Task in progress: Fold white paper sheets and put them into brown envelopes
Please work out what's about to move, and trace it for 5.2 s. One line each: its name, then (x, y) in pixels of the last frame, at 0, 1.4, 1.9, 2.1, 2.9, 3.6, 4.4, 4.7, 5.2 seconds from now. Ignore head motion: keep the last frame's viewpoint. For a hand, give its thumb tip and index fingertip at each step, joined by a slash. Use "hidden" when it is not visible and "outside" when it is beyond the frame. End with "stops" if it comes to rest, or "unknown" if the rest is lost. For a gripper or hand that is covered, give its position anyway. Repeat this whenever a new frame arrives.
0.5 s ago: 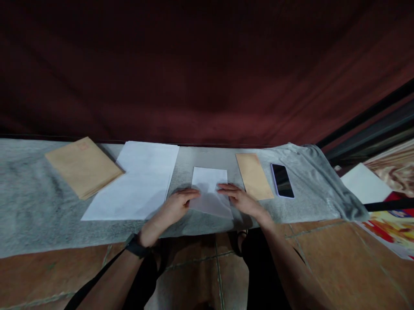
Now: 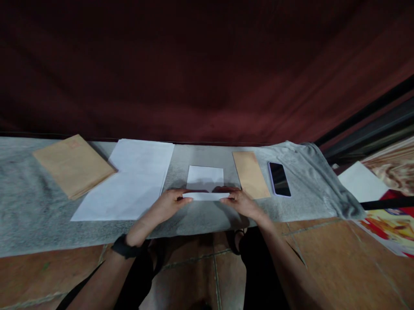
left hand: (192, 200)/(194, 199) (188, 185)/(187, 188) (188, 183)/(186, 186) (188, 183)/(186, 185) (186, 185)/(188, 181) (198, 192)/(203, 178) (196, 189)/(190, 174) (192, 189)/(186, 174) (204, 200)/(208, 182)
right hand: (220, 201)/(216, 202) (218, 183)/(221, 182) (218, 183)/(224, 180) (218, 182)/(224, 179) (218, 182)/(223, 180) (215, 181)/(216, 173) (208, 188)/(213, 174) (214, 187)/(218, 174) (199, 193)/(200, 178)

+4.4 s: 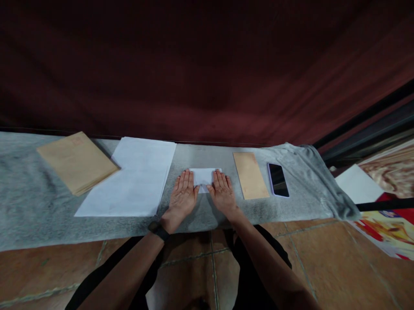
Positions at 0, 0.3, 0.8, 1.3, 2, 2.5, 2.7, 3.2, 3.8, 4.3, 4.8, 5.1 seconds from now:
left hand: (197, 188)/(192, 173) (193, 187)/(187, 173) (205, 199)/(209, 181) (201, 197)/(196, 181) (199, 196)/(195, 180) (201, 190)/(204, 176) (200, 187)/(201, 174) (197, 184)/(194, 171) (195, 185)/(186, 172) (203, 199)/(205, 183) (200, 195)/(194, 180) (199, 194)/(191, 179)
right hand: (209, 187)/(213, 173) (214, 186)/(219, 173) (200, 191)/(201, 177) (205, 195)/(210, 179) (210, 191)/(216, 176) (202, 185)/(204, 174) (202, 183)/(205, 172) (206, 182)/(213, 170) (214, 184)/(223, 172) (202, 192)/(204, 179) (209, 193)/(216, 178) (213, 192)/(220, 178)

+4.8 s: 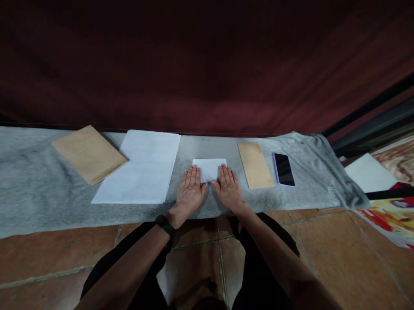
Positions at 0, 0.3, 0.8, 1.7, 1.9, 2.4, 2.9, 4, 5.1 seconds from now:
folded white paper sheet: (210, 171) (210, 170) (210, 170) (210, 170) (210, 170) (210, 170) (210, 169) (209, 170) (215, 160)
left hand: (205, 184)/(198, 170) (204, 184)/(196, 169) (202, 183)/(194, 169) (206, 188)/(199, 173) (206, 188)/(200, 173) (208, 194)/(206, 177) (209, 182)/(210, 168) (199, 183)/(203, 170) (207, 172)/(204, 163)
right hand: (213, 182)/(220, 168) (217, 182)/(224, 168) (218, 182)/(227, 169) (218, 185)/(225, 170) (217, 184)/(224, 169) (212, 191)/(217, 175) (212, 177)/(214, 166) (205, 184)/(207, 168) (228, 161)/(219, 161)

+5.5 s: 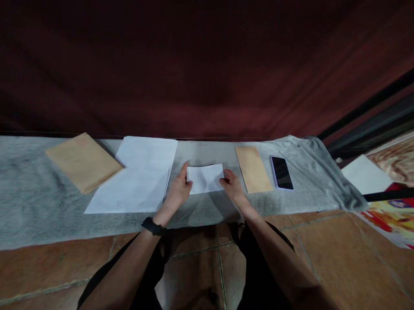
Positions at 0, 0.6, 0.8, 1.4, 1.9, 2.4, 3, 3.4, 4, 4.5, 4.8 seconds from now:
left hand: (190, 183)/(188, 163) (209, 197)/(211, 179) (206, 198)/(208, 180) (201, 195)/(194, 179) (211, 190)/(212, 173) (206, 184)/(202, 171) (202, 184)/(190, 169) (202, 186)/(192, 172) (223, 212)/(217, 192) stops
right hand: (221, 179)/(220, 172) (207, 189)/(207, 174) (204, 195)/(208, 179) (212, 198)/(221, 180) (211, 182)/(212, 171) (208, 181)/(212, 169) (214, 182)/(221, 169) (215, 185)/(222, 170) (209, 184)/(206, 175) (210, 178)/(210, 167) (210, 183)/(210, 171)

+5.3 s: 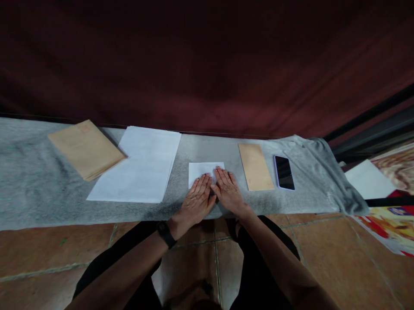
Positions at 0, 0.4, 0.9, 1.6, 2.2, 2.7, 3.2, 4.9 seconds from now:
left hand: (214, 197)/(213, 179) (211, 190)/(205, 172) (200, 179)/(194, 164) (203, 177)/(203, 163) (197, 177)/(191, 163) (193, 177)/(186, 164) (208, 195)/(209, 179) (193, 177)/(189, 166)
right hand: (213, 186)/(214, 171) (214, 190)/(218, 173) (218, 187)/(222, 172) (209, 178)/(214, 166) (216, 178)/(223, 165) (222, 178)/(227, 166) (208, 187)/(211, 172) (200, 191)/(208, 173)

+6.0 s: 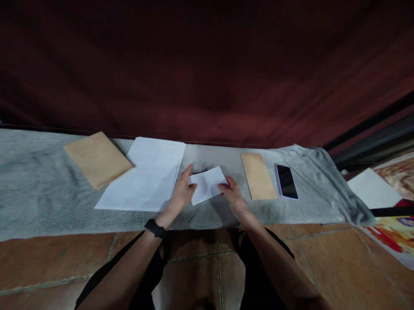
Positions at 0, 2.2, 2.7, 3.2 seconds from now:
folded white paper sheet: (208, 185) (204, 188) (204, 188) (207, 197)
brown envelope: (98, 159) hidden (157, 161) (194, 170)
right hand: (218, 185)/(218, 178) (213, 191)/(217, 178) (208, 188)/(208, 177) (213, 183)/(207, 182)

